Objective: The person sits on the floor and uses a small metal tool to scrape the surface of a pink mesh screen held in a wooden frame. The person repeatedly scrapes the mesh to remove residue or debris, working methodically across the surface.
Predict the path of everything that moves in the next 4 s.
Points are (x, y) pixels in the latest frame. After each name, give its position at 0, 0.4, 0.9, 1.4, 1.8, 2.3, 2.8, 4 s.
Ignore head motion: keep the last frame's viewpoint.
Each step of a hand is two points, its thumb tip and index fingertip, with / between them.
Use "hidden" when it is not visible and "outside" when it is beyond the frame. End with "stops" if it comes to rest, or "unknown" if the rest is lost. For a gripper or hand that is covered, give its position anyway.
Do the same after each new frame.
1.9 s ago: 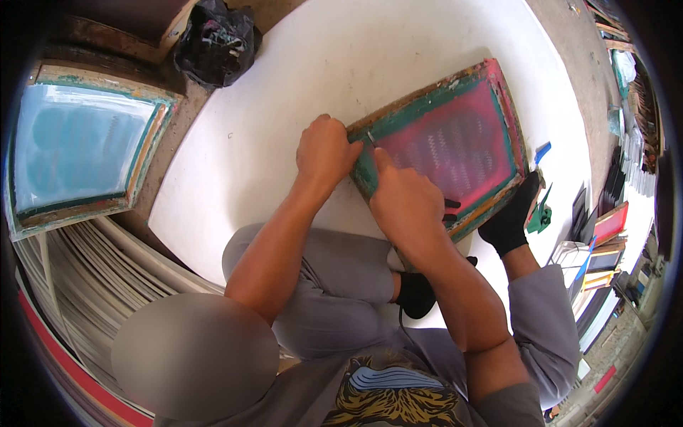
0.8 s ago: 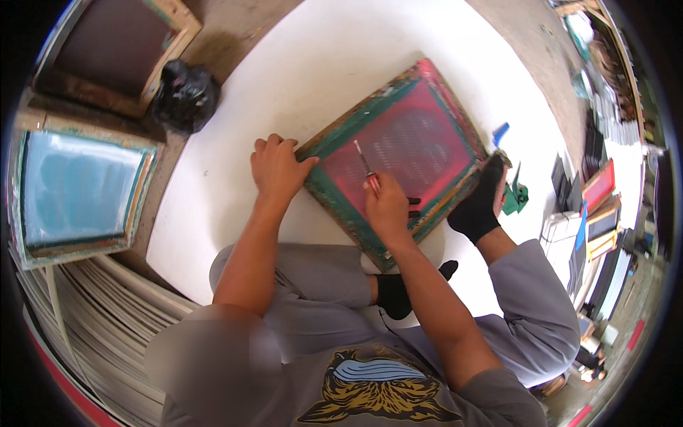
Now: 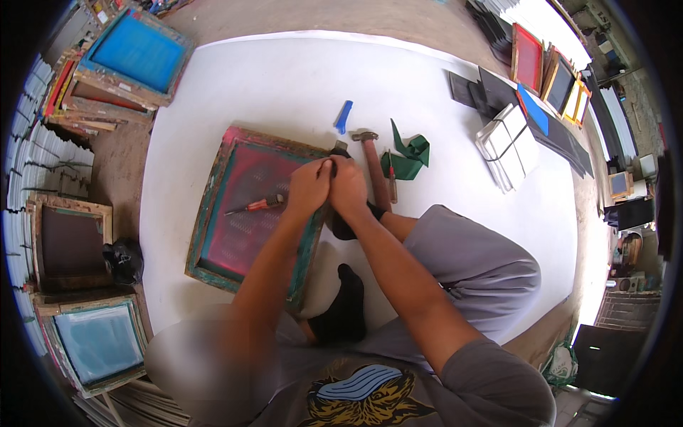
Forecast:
slim red-handled flat screwdriver: (392, 181) (387, 158) (365, 153) (247, 210) (196, 242) (186, 247) (184, 251) (223, 253)
wooden frame with pink mesh screen: (259, 216) (259, 216) (259, 216) (259, 216) (259, 216) (259, 216) (259, 216) (273, 214)
left hand: (331, 161)/(332, 160) (384, 155)/(376, 165) (347, 129)/(340, 123) (232, 175)/(234, 175) (180, 213)/(196, 220) (174, 231)/(184, 236) (169, 245)/(179, 244) (209, 268)/(200, 268)
right hand: (332, 167)/(334, 157) (377, 165)/(388, 170) (357, 160)/(360, 148) (271, 206)/(265, 191) (233, 233)/(222, 220) (217, 247)/(206, 235) (211, 254)/(198, 243) (233, 259)/(232, 247)

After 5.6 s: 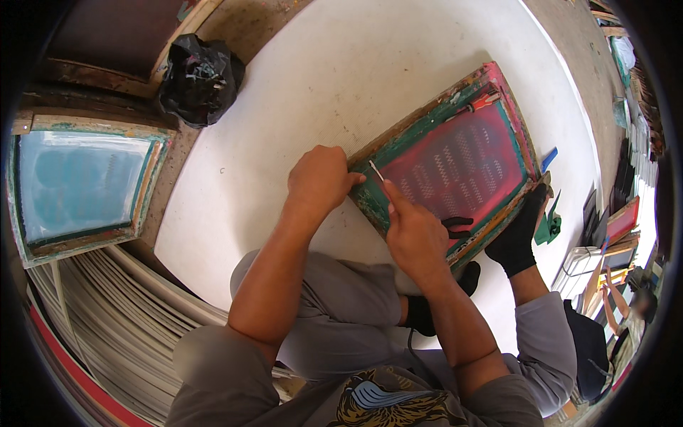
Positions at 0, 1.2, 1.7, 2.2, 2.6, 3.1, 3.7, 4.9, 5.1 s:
slim red-handled flat screwdriver: (383, 183) (387, 182) (386, 187) (390, 180) (395, 172) (395, 172) (389, 174) (389, 170) (395, 175)
left hand: (361, 181)/(334, 178) (358, 178)/(333, 175) (360, 179)/(334, 174) (365, 179)/(336, 171) (364, 178)/(337, 172) (364, 176)/(341, 168) stops
right hand: (393, 211)/(391, 183) (394, 203)/(391, 180) (391, 200)/(386, 186) (398, 203)/(396, 177) (404, 198)/(403, 170) (403, 201)/(401, 174) (398, 202)/(397, 177) (398, 196)/(393, 173) (402, 190)/(395, 171)

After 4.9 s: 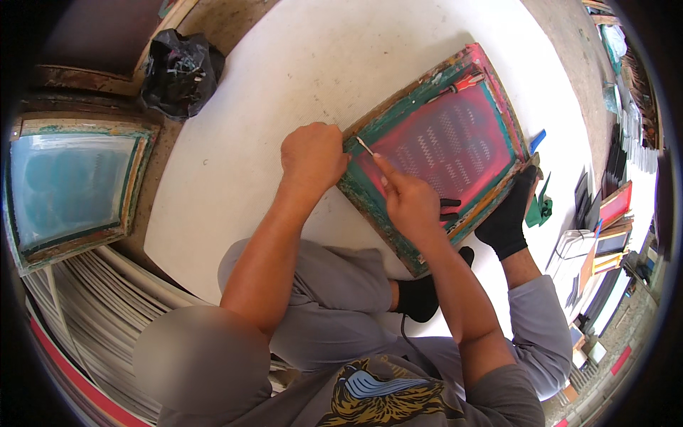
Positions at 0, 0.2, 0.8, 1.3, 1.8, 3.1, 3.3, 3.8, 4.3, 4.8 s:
right hand: (383, 180)/(376, 158) (387, 174)/(380, 155) (391, 183)/(380, 157) (391, 179)/(389, 157) (393, 175)/(386, 153) (385, 178)/(380, 156) (385, 175)/(381, 155) (388, 175)/(386, 152) (392, 168)/(386, 149) (385, 164)/(377, 141)

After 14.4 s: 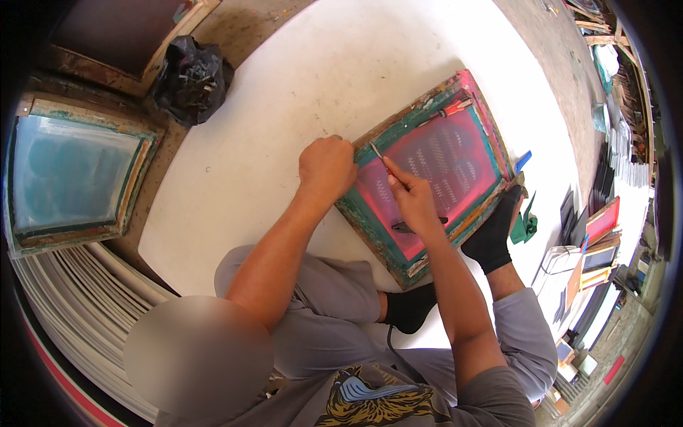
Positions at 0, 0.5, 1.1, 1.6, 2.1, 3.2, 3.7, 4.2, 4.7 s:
slim red-handled flat screwdriver: (384, 162) (384, 159) (382, 155) (385, 156) (399, 169) (389, 156) (391, 160) (387, 153) (384, 148)
left hand: (352, 168)/(337, 161) (351, 168)/(338, 161) (350, 168)/(337, 161) (351, 168)/(337, 160) (359, 166)/(346, 153) (358, 161)/(350, 149) stops
right hand: (388, 179)/(386, 159) (392, 175)/(387, 154) (392, 172)/(386, 153) (393, 167)/(384, 152) (399, 185)/(399, 161) (396, 177)/(393, 159) (397, 174)/(391, 159) (394, 172)/(391, 152) (392, 168)/(389, 151)

